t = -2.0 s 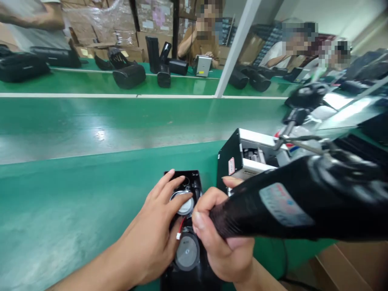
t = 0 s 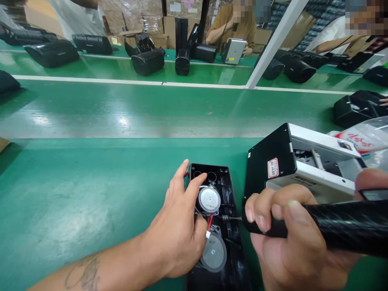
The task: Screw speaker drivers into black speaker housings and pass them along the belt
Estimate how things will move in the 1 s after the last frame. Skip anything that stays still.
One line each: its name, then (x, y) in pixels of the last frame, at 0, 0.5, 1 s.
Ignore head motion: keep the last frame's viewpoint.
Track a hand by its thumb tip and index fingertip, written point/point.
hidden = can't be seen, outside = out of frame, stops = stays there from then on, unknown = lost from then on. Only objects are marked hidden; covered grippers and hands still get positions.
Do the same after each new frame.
black electric screwdriver: (318, 225) (343, 260) (339, 261)
left hand: (195, 214)/(204, 174) (217, 227)/(231, 233) (226, 249)/(233, 212)
right hand: (282, 195)/(314, 188) (369, 247)/(357, 277) (352, 245)/(338, 269)

